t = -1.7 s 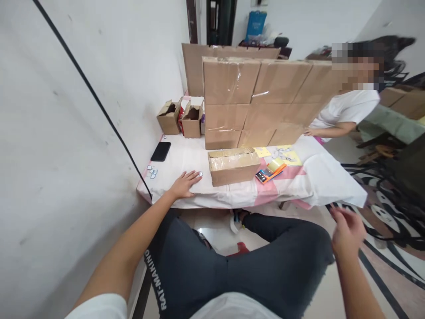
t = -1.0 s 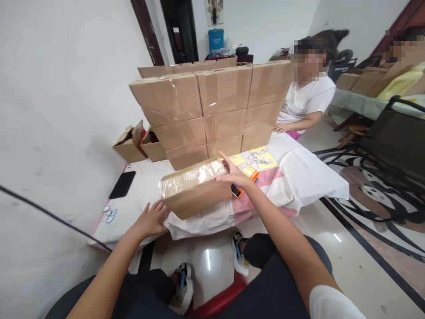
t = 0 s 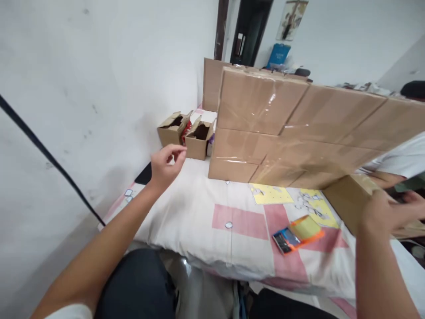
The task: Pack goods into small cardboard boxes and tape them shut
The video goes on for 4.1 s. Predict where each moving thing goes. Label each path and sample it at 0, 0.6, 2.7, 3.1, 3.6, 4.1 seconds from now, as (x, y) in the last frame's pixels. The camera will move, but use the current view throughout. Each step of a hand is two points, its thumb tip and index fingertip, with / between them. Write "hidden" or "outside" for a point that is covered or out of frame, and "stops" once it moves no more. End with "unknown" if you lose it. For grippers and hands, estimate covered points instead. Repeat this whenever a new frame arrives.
small cardboard box with torn flaps: (172, 131) (168, 127) hidden (259, 222) (251, 212) (244, 212)
red snack bag: (187, 129) (187, 129) (256, 205) (270, 193) (265, 190) (266, 190)
left hand: (183, 153)/(186, 150) (181, 136)/(178, 134) unknown
right hand: (362, 186)/(381, 178) (169, 170)/(167, 166) (274, 201)/(275, 190) (285, 193)/(286, 184) (286, 193)/(288, 185) (286, 198)/(289, 187)

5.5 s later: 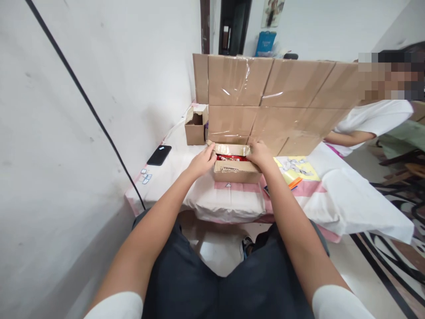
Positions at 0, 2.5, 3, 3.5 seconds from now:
small cardboard box with torn flaps: (236, 165) (248, 161) stops

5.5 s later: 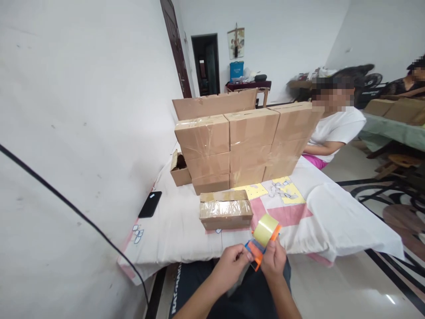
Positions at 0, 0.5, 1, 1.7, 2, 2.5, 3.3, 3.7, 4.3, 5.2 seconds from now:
orange and blue tape dispenser: hidden hidden (263, 248) (260, 255) (264, 255) (265, 262) (272, 221) stops
left hand: (252, 253)/(252, 263) (248, 262)/(247, 269) (250, 275)/(248, 287) (242, 280)/(238, 288) (240, 283)/(242, 281) (254, 294)/(254, 307) (230, 276)/(237, 282) (228, 273)/(236, 277) (214, 226)/(210, 211) (221, 219)/(221, 201)

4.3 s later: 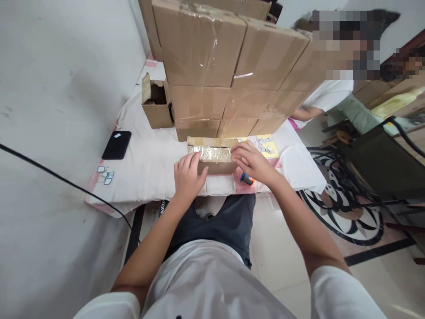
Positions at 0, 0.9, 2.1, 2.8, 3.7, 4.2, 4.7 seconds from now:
small cardboard box with torn flaps: (214, 156) (217, 155) (219, 156) (210, 157) (314, 178) (298, 131) (295, 130)
left hand: (207, 169)/(202, 155) (212, 164)/(213, 147) (221, 171)/(221, 153) (211, 171)/(217, 156) (196, 188)/(196, 176) stops
right hand: (234, 160)/(231, 163) (217, 145)/(216, 148) (244, 153)/(243, 147) (224, 180)/(238, 150) (308, 189)/(337, 193) (292, 137)/(316, 140) (271, 154)/(277, 148)

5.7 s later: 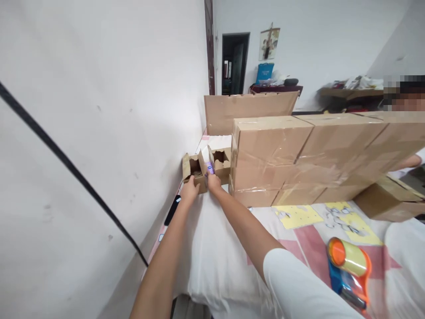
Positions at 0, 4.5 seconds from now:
purple tissue pack: (209, 165) outside
right hand: (208, 176)/(208, 173) outside/(297, 270)

